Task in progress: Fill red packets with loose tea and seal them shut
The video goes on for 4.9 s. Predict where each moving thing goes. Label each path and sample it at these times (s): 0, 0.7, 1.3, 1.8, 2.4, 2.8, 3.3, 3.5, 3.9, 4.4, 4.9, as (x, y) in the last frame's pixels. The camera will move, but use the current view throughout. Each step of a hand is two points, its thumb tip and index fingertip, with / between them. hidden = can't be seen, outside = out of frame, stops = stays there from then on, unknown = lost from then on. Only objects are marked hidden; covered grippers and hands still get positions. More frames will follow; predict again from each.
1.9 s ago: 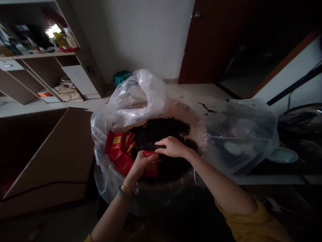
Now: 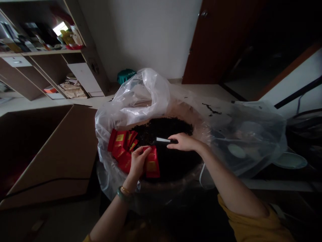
black handheld heat sealer: (167, 142) (167, 143) (167, 143) (167, 143) (171, 140) (172, 137) stops
red packet with gold label: (152, 163) (158, 165) (142, 165) (144, 165) (154, 172) stops
red packet with gold label: hidden hidden hidden (123, 140) (136, 141) (138, 142) (151, 151) (154, 150) (157, 141) (161, 152) (159, 150)
left hand: (152, 148)/(151, 148) (152, 149)/(155, 156) (115, 141)/(112, 134) (127, 139)/(119, 135) (141, 148)/(139, 138) (137, 139)/(139, 139) (150, 142)/(151, 142) (150, 142)/(149, 146) (152, 145)/(149, 147) (157, 150)/(156, 147) (156, 149)/(155, 146)
right hand: (166, 147)/(166, 142) (155, 149)/(155, 152) (148, 157)/(141, 151) (151, 156)/(145, 152) (173, 147)/(173, 142) (175, 142)/(175, 139) (156, 142)/(151, 129) (157, 142)/(155, 128) (163, 142)/(163, 139) (163, 141)/(157, 134) (160, 139)/(155, 130)

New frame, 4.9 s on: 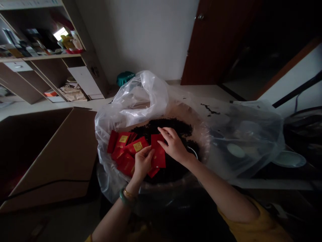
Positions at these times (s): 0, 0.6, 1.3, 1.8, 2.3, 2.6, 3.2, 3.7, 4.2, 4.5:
red packet with gold label: (158, 151) (158, 151) (157, 153) (154, 142) (156, 148) (154, 145) (155, 147) (158, 150) (152, 149) (156, 152)
left hand: (155, 150)/(154, 147) (155, 149)/(154, 147) (155, 149)/(155, 146) (147, 145)/(148, 139) (151, 147)/(152, 142) (144, 143)/(147, 138) (144, 141)/(148, 139) (158, 156)/(158, 141) (154, 150)/(154, 141) (162, 154)/(158, 146)
right hand: (159, 140)/(154, 131) (161, 139)/(154, 135) (157, 144)/(162, 147) (158, 141)/(160, 142) (155, 151)/(153, 151) (156, 146)/(153, 144) (157, 149)/(149, 146) (160, 140)/(149, 151) (173, 128)/(163, 146) (177, 165)/(171, 151)

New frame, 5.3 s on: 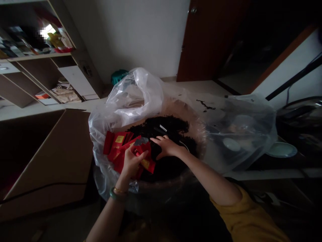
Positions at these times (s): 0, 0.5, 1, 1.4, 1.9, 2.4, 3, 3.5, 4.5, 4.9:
red packet with gold label: (142, 149) (142, 149) (145, 147) (150, 146) (149, 146) (146, 147) (145, 147) (150, 147) (153, 145) (156, 150)
left hand: (149, 150)/(144, 148) (148, 150)/(143, 148) (149, 150)/(143, 139) (154, 149)/(151, 138) (154, 149)/(150, 138) (151, 148)/(144, 138) (150, 148)/(143, 138) (154, 149)/(151, 138) (157, 150)/(151, 138) (158, 154)/(156, 144)
right hand: (157, 161)/(150, 139) (160, 163)/(148, 144) (162, 144)/(158, 143) (160, 140)/(155, 137) (155, 140)/(146, 135) (166, 164)/(154, 138) (162, 153)/(154, 148) (159, 141)/(154, 131) (152, 136)/(153, 137) (154, 142)/(157, 141)

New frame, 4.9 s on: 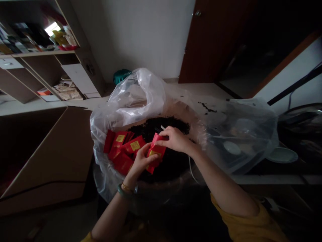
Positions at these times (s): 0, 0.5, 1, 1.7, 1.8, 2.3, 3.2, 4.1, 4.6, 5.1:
black handheld heat sealer: (165, 130) (165, 130) (165, 130) (165, 130) (165, 130) (168, 132) (156, 142) stops
red packet with gold label: (156, 150) (156, 144) (156, 147) (155, 148) (155, 148) (151, 151) (148, 155) stops
left hand: (159, 154)/(157, 144) (158, 154)/(155, 151) (161, 154)/(157, 148) (161, 154)/(158, 147) (161, 155)/(158, 146) (160, 151)/(157, 148) stops
right hand: (155, 142)/(158, 142) (156, 132)/(160, 140) (155, 141)/(156, 141) (155, 143)/(153, 132) (154, 143)/(155, 138) (164, 129)/(164, 126) (164, 146)/(159, 139) (164, 147)/(158, 140) (163, 145)/(158, 140) (164, 144)/(158, 140)

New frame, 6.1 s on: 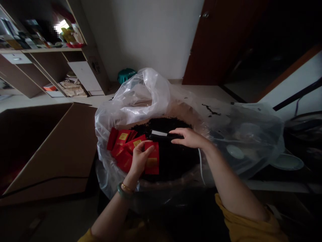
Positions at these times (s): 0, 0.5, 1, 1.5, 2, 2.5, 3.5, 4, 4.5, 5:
red packet with gold label: (151, 158) (149, 163) (143, 172) stops
red packet with gold label: hidden hidden (128, 139) (130, 140) (134, 134) (151, 139) (153, 145) (151, 145) stops
left hand: (154, 145)/(153, 143) (154, 146)/(153, 151) (134, 142)/(134, 138) (139, 146)/(137, 143) (133, 132)/(126, 127) (145, 143)/(138, 134) (148, 148)/(147, 138) (147, 147)/(146, 141) (144, 145)/(144, 145) (146, 145)/(146, 141)
right hand: (171, 141)/(166, 134) (177, 145)/(175, 140) (172, 145)/(169, 141) (171, 145)/(168, 141) (159, 143)/(156, 139) (163, 134)/(158, 132) (160, 136)/(158, 132) (159, 138)/(154, 132) (154, 142)/(148, 134) (156, 141)/(150, 135)

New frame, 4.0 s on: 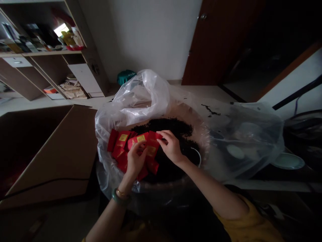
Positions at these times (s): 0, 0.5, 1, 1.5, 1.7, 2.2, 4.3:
left hand: (147, 148)/(147, 142) (144, 146)/(144, 146) (146, 146)/(146, 142) (147, 145)/(147, 146) (148, 146)/(149, 145) (148, 145)/(148, 141) (154, 154)/(154, 141)
right hand: (159, 139)/(154, 133) (155, 143)/(148, 134) (156, 142)/(150, 136) (157, 143)/(149, 138) (154, 143)/(155, 143) (159, 141)/(160, 142) (167, 135)/(157, 147)

